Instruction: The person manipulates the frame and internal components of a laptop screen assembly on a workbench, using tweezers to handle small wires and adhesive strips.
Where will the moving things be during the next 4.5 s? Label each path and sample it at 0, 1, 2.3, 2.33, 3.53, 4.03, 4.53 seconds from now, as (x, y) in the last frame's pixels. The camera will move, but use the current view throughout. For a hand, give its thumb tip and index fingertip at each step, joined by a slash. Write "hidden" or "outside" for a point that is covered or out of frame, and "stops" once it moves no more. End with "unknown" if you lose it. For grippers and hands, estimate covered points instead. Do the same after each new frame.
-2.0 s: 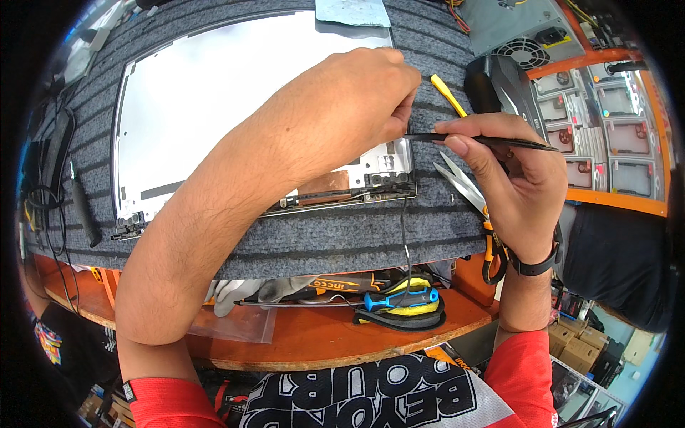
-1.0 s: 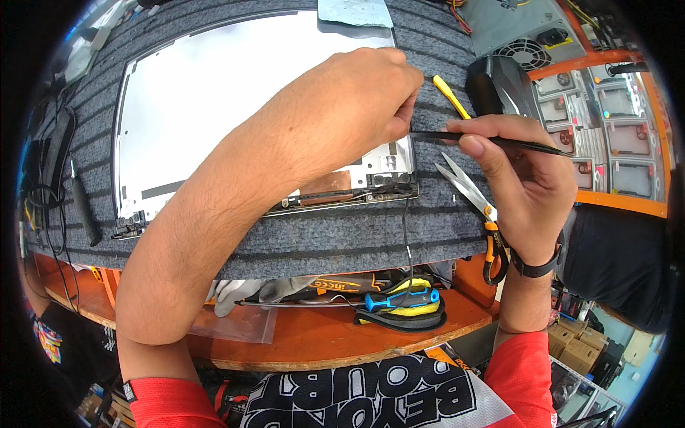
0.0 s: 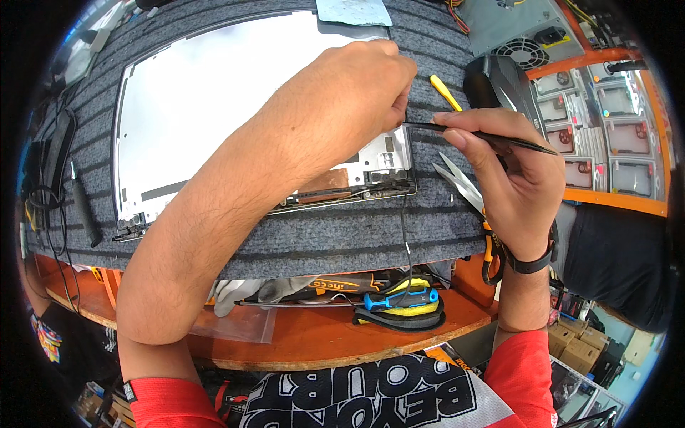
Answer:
black tweezers: (481, 134) (483, 132) (480, 132) (481, 133) (517, 141) (484, 138) (473, 138)
left hand: (391, 103)/(388, 93) (392, 103)/(387, 96) (388, 101)/(389, 92) (388, 100)/(389, 93) (386, 96)/(385, 86) stops
right hand: (452, 133)/(453, 120) (455, 130)/(455, 117) (452, 130)/(451, 117) (452, 131)/(451, 117) (494, 143)/(496, 124) (457, 137)/(457, 120) (442, 135)/(443, 122)

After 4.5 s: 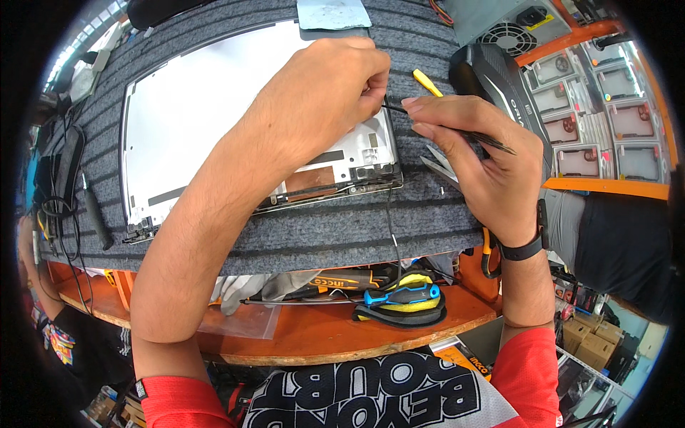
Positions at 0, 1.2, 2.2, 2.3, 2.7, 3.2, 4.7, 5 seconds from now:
black tweezers: (455, 127) (450, 127) (454, 141) (454, 140) (454, 147) (458, 151) (467, 180) (488, 153)
right hand: (423, 127)/(422, 114) (424, 129)/(421, 114) (427, 140)/(422, 125) (429, 140)/(422, 125) (431, 146)/(425, 131) (432, 152)/(427, 138) (445, 176)/(433, 167) (455, 145)/(446, 134)

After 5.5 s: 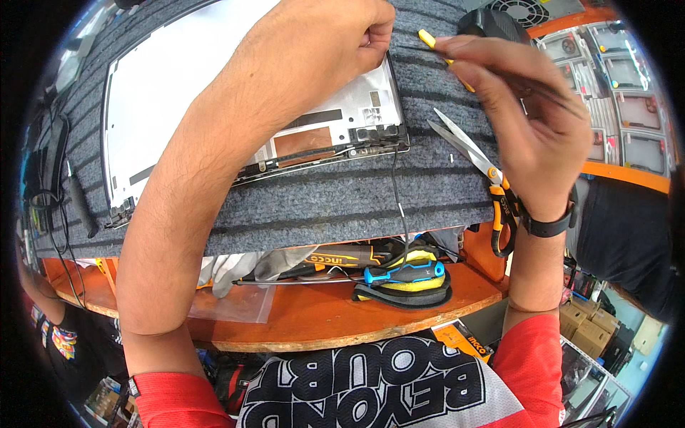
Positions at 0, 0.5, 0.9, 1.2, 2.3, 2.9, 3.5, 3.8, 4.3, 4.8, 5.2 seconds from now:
black tweezers: (503, 74) (496, 70) (495, 71) (483, 76) (464, 74) (463, 74) (465, 70) (464, 70) (462, 69) (461, 70) (458, 65)
left hand: (378, 44)/(370, 39) (388, 44)/(371, 42) (387, 38)/(373, 27) (388, 35)/(368, 15) (392, 33)/(366, 17) (382, 53)/(379, 21) (330, 78)/(369, 58) (330, 73)/(362, 60) (333, 73)/(363, 61) (331, 68)/(361, 57) (330, 56)/(366, 51)
right hand: (474, 71)/(461, 51) (471, 66)/(468, 49) (449, 69)/(443, 51) (445, 68)/(436, 53) (441, 68)/(432, 57) (438, 70)/(429, 56) (442, 65)/(427, 52) (445, 67)/(428, 54) (444, 68)/(427, 54) (440, 67)/(427, 53) (440, 64)/(425, 50)

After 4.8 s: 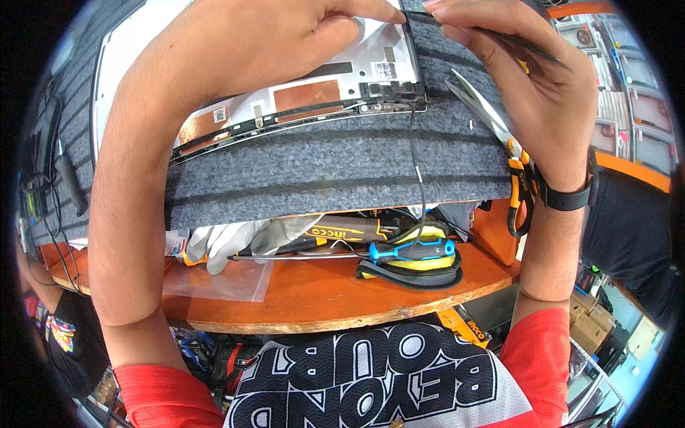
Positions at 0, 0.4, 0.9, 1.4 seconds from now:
black tweezers: (488, 32) (486, 26) (425, 0) outside
left hand: (345, 20)/(378, 14) (345, 6)/(384, 6) (343, 19)/(384, 18) (345, 3)/(380, 11)
right hand: (465, 27)/(452, 11) (466, 24)/(451, 7) outside outside

